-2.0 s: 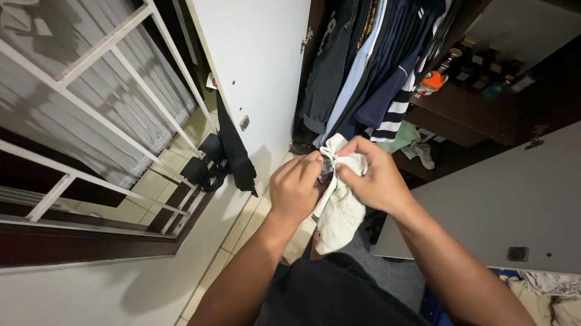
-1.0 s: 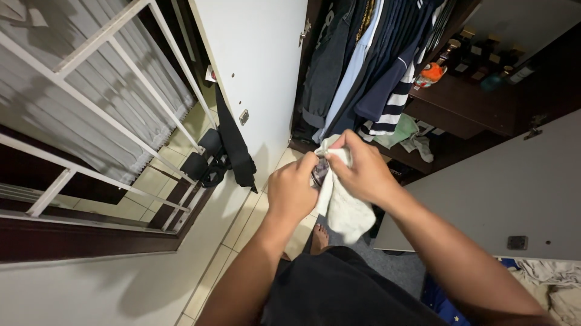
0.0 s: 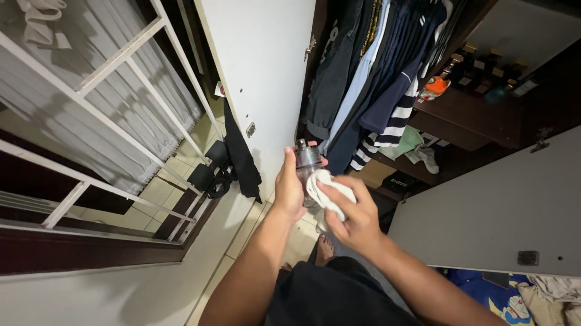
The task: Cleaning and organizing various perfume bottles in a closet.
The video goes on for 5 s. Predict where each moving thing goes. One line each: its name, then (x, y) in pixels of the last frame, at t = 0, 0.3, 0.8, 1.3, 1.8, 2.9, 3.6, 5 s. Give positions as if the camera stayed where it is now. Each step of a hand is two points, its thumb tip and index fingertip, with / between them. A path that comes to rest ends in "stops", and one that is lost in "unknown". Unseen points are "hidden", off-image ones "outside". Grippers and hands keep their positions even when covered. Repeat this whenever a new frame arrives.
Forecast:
white cloth: (330, 197) (339, 194) (335, 192) (329, 169) (345, 174) (330, 186) (333, 195) (366, 196)
clear glass perfume bottle: (308, 172) (312, 173) (311, 170) (312, 183) (317, 171) (315, 169) (316, 172) (345, 162)
left hand: (285, 149)/(314, 144) (283, 148)/(311, 141) (294, 148)/(300, 140) (300, 149)/(314, 144) (292, 145)/(324, 147) (303, 141)/(318, 155) (300, 144)/(322, 157) (338, 140)/(346, 145)
right hand: (330, 206)/(322, 184) (342, 162)/(340, 145) (310, 211)/(334, 182) (302, 214)/(325, 149) (338, 185)/(344, 140) (311, 202)/(324, 176) (312, 207)/(329, 194) (347, 192)/(362, 185)

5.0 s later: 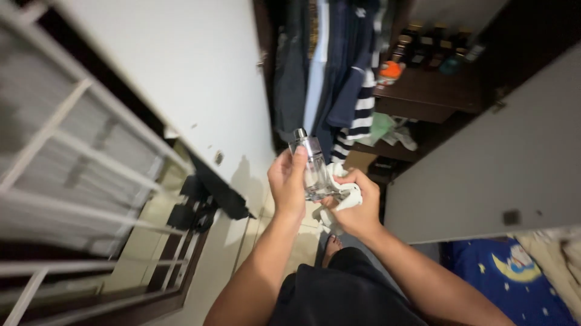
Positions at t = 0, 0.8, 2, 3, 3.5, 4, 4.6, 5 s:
white cloth: (341, 195) (460, 173) (479, 118) (490, 110) (496, 111) (498, 92) (418, 118) (368, 162)
clear glass perfume bottle: (311, 168) (472, 114) (481, 58) (476, 62) stops
teal perfume bottle with gold cap: (450, 64) (450, 64) (450, 64) (477, 55) (494, 49) (485, 67) (392, 113) (341, 170)
left hand: (299, 149)/(309, 150) (470, 93)/(477, 87) (489, 59)/(490, 42) (456, 56)/(459, 48) (497, 49)/(491, 39) (470, 44)/(484, 48) (388, 87)/(402, 87) (337, 146)/(353, 139)
right hand: (322, 196)/(336, 184) (512, 129)/(464, 132) (496, 104)/(489, 101) (512, 91)/(500, 93) (523, 91)/(511, 91) (509, 72)/(511, 55) (405, 128)/(410, 118) (363, 193)/(355, 162)

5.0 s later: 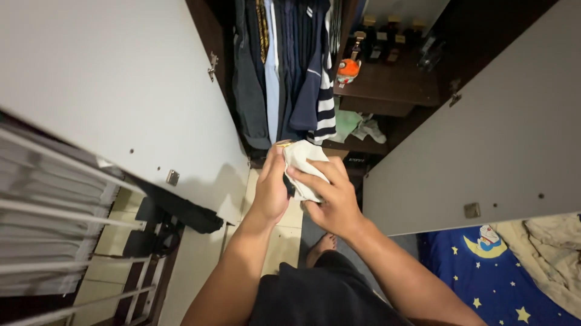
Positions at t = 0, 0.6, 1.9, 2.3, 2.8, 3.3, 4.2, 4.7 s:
white cloth: (306, 168) (309, 184) (305, 185) (290, 179) (285, 160) (294, 167) (310, 174) (348, 174)
teal perfume bottle with gold cap: (288, 177) (283, 179) (278, 178) (269, 180) (268, 154) (271, 154) (290, 153) (326, 154)
left hand: (279, 154)/(295, 146) (264, 150)/(294, 148) (271, 166)/(279, 145) (254, 167)/(276, 143) (274, 146)/(278, 122) (270, 147)/(274, 137) (291, 163)/(295, 137) (337, 163)/(337, 139)
right hand: (307, 198)/(290, 170) (288, 198)/(301, 162) (297, 194)/(293, 182) (280, 206)/(274, 168) (273, 186)/(269, 148) (284, 182)/(281, 156) (300, 183)/(297, 168) (327, 177)/(345, 171)

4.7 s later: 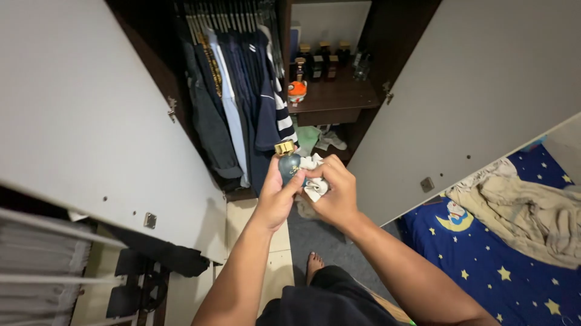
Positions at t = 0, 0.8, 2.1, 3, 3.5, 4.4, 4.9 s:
white cloth: (313, 178) (346, 121) (322, 103) (308, 103) (295, 54) (319, 154) (319, 154)
teal perfume bottle with gold cap: (290, 165) (339, 82) (336, 73) stops
black perfume bottle with wide gold cap: (343, 55) (343, 55) (343, 55) (343, 55) (333, 69) (330, 66) (329, 64)
left hand: (301, 171)/(296, 150) (344, 90)/(339, 79) (325, 91)/(325, 83) (321, 88)/(318, 70) (305, 50)/(308, 41) (324, 64)/(324, 53) (313, 54)/(316, 43)
right hand: (295, 186)/(310, 176) (347, 81)/(343, 61) (341, 68)/(338, 54) (333, 52)/(329, 43) (330, 52)/(326, 42) (327, 56)/(324, 43) (329, 57)/(325, 44)

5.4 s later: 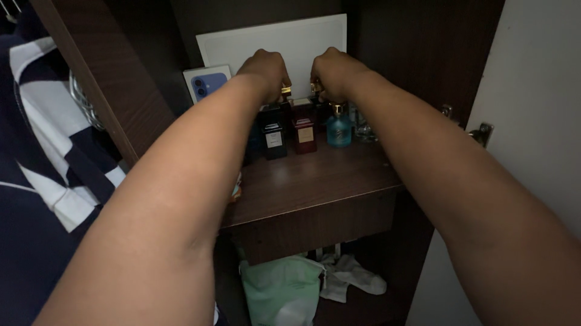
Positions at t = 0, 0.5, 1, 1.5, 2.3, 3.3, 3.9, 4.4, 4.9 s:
black perfume bottle with wide gold cap: (321, 107) (321, 108) (335, 104) stops
left hand: (276, 103)/(288, 86) (278, 102)/(286, 87) (240, 95)/(244, 79) (231, 113)/(235, 92) (251, 132)/(250, 116) (318, 250)/(327, 243) outside outside outside
right hand: (325, 100)/(316, 80) (326, 102)/(316, 83) (300, 86)/(290, 71) (284, 97)/(277, 89) unknown

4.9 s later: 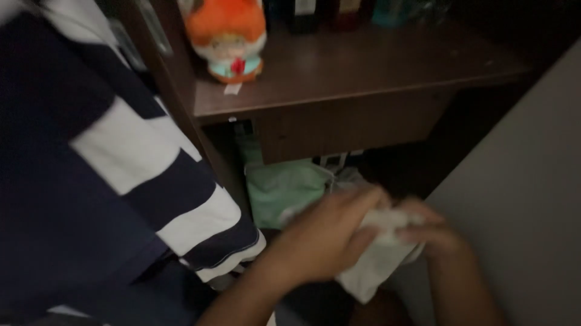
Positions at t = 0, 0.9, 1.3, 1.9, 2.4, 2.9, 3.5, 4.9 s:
white cloth: (379, 249) (432, 134) outside hidden hidden hidden hidden hidden
dark red square perfume bottle: (347, 13) outside outside hidden hidden hidden hidden hidden
left hand: (377, 232)/(383, 208) outside outside unknown
right hand: (407, 233)/(396, 234) (448, 68)/(401, 66) outside unknown

